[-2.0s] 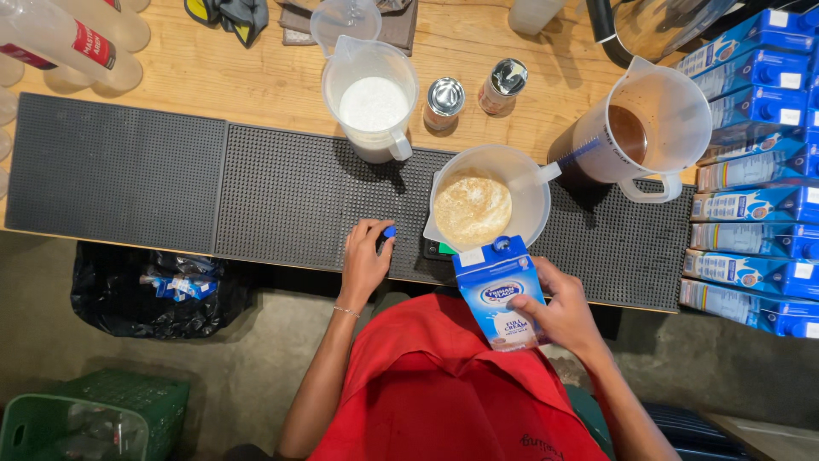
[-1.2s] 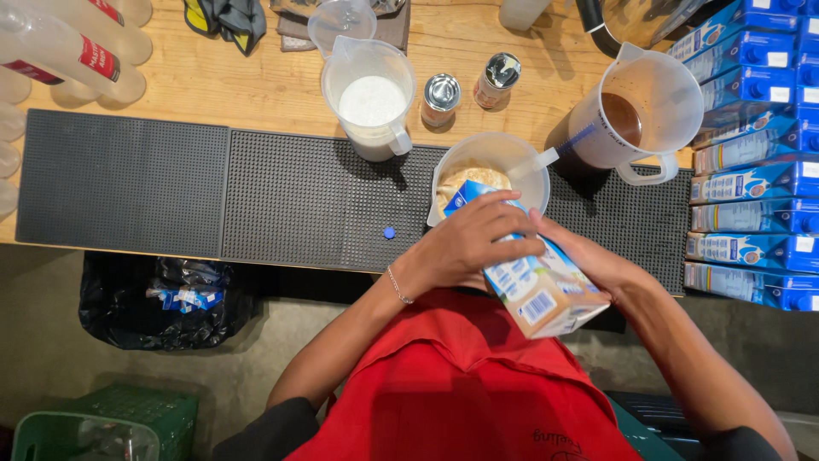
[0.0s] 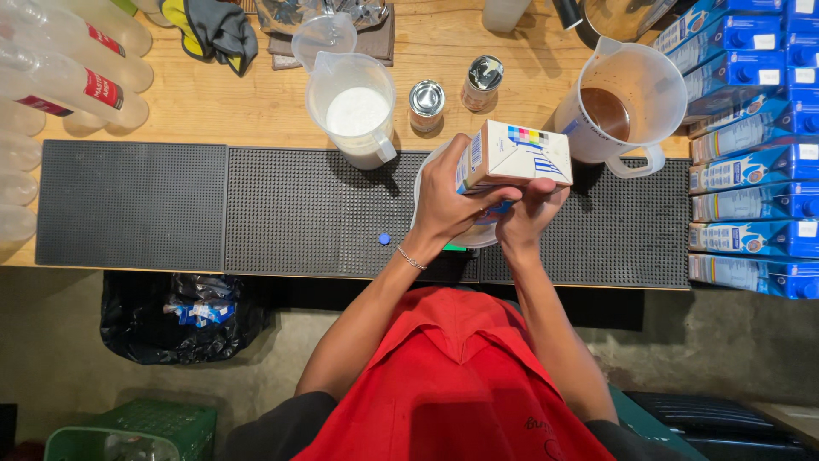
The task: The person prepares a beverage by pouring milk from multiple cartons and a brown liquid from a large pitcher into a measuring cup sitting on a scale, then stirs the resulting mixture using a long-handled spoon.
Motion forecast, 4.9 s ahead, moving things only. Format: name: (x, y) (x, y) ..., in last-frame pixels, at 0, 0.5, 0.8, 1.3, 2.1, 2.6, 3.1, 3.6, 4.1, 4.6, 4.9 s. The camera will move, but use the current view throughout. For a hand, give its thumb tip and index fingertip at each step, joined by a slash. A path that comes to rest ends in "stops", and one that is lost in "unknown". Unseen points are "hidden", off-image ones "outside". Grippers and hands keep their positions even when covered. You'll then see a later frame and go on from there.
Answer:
blue milk carton: (509, 166) (515, 160) (515, 162) (519, 163) (516, 144) (538, 135) (547, 138) (538, 136) (547, 141) (555, 146) (546, 148)
left hand: (515, 195)/(475, 161) (528, 178)/(479, 165) (528, 172)/(479, 170) (521, 181)/(491, 150) (514, 162)/(490, 132) (517, 169)/(502, 115) (509, 187)/(510, 119) (469, 134)/(497, 127) (506, 136)/(504, 152) (398, 156)/(419, 124) (390, 231)/(391, 214)
right hand: (536, 195)/(538, 142) (558, 170)/(527, 145) (565, 160)/(531, 143) (586, 155)/(543, 138) (583, 123)/(536, 106) (609, 133)/(588, 82) (645, 138)/(579, 77) (620, 124)/(579, 78) (497, 146)/(560, 113) (532, 144)/(590, 125) (525, 146)/(586, 126)

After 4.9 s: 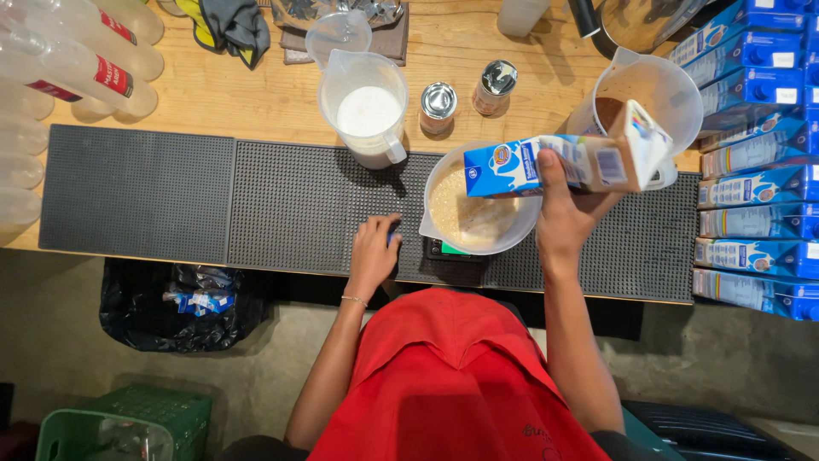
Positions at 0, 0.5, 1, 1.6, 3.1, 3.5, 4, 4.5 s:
blue milk carton: (563, 161) (553, 156) (578, 162) (614, 167) (205, 182) (128, 338) hidden hidden
small blue screw cap: (390, 237) (393, 211) (468, 177) (502, 183) hidden hidden hidden hidden
left hand: (395, 233)/(398, 215) (399, 218)/(393, 208) (472, 190)/(470, 162) (505, 193)/(504, 168) (207, 221)/(176, 208) (230, 317)/(220, 305) (439, 293)/(453, 280) (665, 245)/(679, 225)
right hand: (539, 156)/(603, 138) (538, 152)/(596, 140) (573, 150)/(620, 142) (638, 154)/(624, 149) (186, 176)/(240, 154) (207, 310)/(208, 287) (454, 276)/(447, 263) (679, 239)/(688, 222)

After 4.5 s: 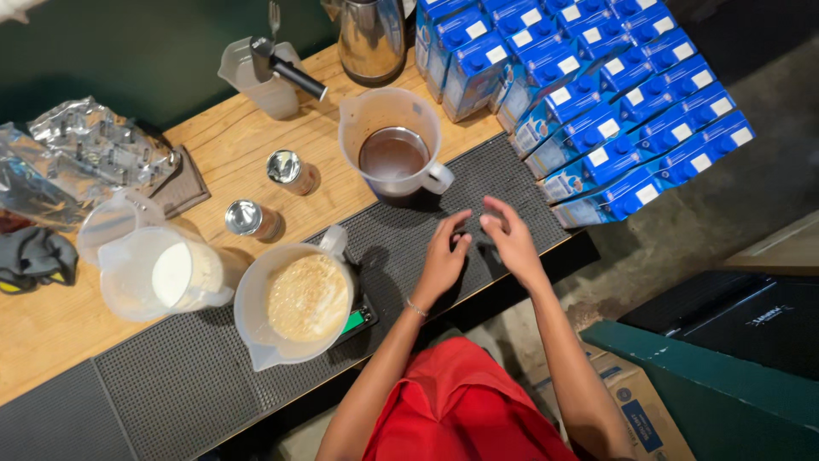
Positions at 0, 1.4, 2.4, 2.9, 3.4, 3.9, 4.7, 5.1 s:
blue milk carton: (473, 77) (519, 274) (355, 420) (362, 394) (355, 407) (403, 330) (400, 303) (360, 269)
small blue screw cap: hidden (507, 262) hidden hidden hidden (266, 355) (230, 395) (230, 395)
left hand: (468, 236)/(470, 212) (513, 295)/(494, 235) (265, 418)/(262, 452) (286, 410)/(265, 456) (279, 457)/(280, 435) (273, 355)/(270, 356) (346, 380)/(306, 329) (321, 341)/(290, 267)
right hand: (482, 220)/(484, 198) (559, 247)/(521, 220) (360, 460)/(367, 385) (374, 419)/(376, 368) (369, 418)/(367, 369) (382, 376)/(399, 330) (340, 298)/(380, 329) (357, 247)/(358, 286)

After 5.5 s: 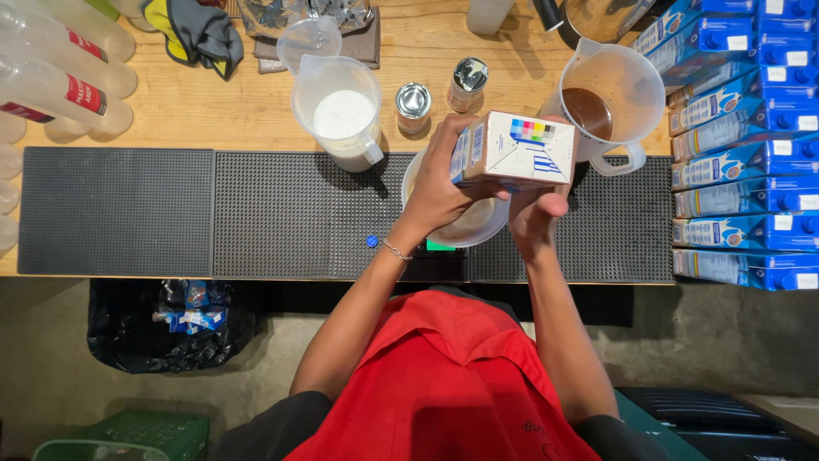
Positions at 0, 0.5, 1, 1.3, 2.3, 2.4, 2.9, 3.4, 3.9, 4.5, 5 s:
blue milk carton: (514, 154) (517, 143) (517, 139) (514, 139) (535, 133) (533, 137) (545, 142) (538, 125) (539, 133) (510, 139) (521, 135)
left hand: (516, 197)/(486, 123) (518, 186)/(480, 133) (522, 172)/(481, 138) (518, 162)/(480, 141) (497, 169)/(502, 117) (502, 172)/(506, 120) (470, 142)/(506, 133) (464, 121)/(464, 144) (484, 131)/(477, 152) (366, 141)/(385, 107) (376, 252)/(382, 236)
right hand: (568, 215)/(556, 120) (556, 165)/(565, 117) (559, 160)/(541, 119) (568, 152)/(547, 114) (624, 134)/(593, 77) (623, 132)/(587, 75) (657, 121)/(583, 104) (645, 116)/(570, 66) (478, 147)/(564, 109) (475, 149)/(521, 112) (499, 159)/(543, 133)

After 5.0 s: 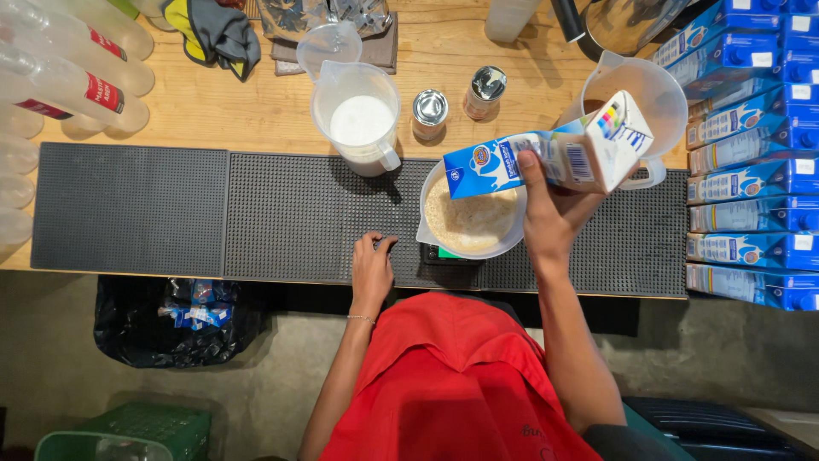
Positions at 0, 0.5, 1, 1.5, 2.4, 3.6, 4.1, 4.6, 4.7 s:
blue milk carton: (548, 154) (547, 160) (574, 157) (612, 155) (394, 157) (37, 373) hidden hidden hidden
small blue screw cap: hidden (386, 212) (460, 176) (490, 174) (361, 184) hidden hidden hidden hidden
left hand: (386, 259)/(393, 243) (382, 210)/(380, 207) (464, 187)/(455, 156) (492, 187)/(488, 159) (351, 191)/(348, 187) (155, 335)/(135, 332) (323, 270)/(328, 252) (612, 282)/(626, 272) (649, 267)/(661, 255)
right hand: (522, 175)/(567, 150) (529, 168)/(569, 148) (581, 149)/(630, 137) (629, 148)/(639, 131) (428, 121)/(420, 98) (95, 335)/(106, 315) (332, 256)/(322, 242) (621, 277)/(620, 259) (653, 268)/(658, 250)

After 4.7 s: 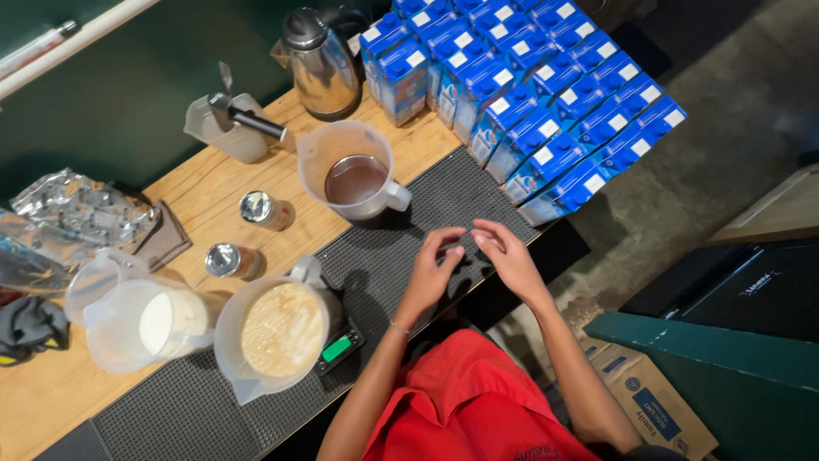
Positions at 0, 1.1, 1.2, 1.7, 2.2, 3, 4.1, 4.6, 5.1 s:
blue milk carton: (403, 82) (448, 174) (460, 194) (421, 305) (344, 437) (281, 444) (336, 328) (336, 322) (336, 320)
small blue screw cap: hidden (454, 183) (457, 203) (386, 295) hidden hidden (279, 373) stops
left hand: (462, 248)/(465, 231) (480, 203)/(426, 184) (481, 213)/(434, 196) (440, 340)/(373, 290) (312, 438)/(292, 442) (234, 441)/(233, 419) (283, 375)/(277, 366) stops
right hand: (476, 239)/(474, 220) (445, 185)/(446, 150) (449, 208)/(448, 170) (480, 331)/(409, 276) (425, 434)/(342, 372) (349, 453)/(336, 361) (339, 362)/(322, 279) (339, 353)/(318, 281) (339, 343)/(308, 285)

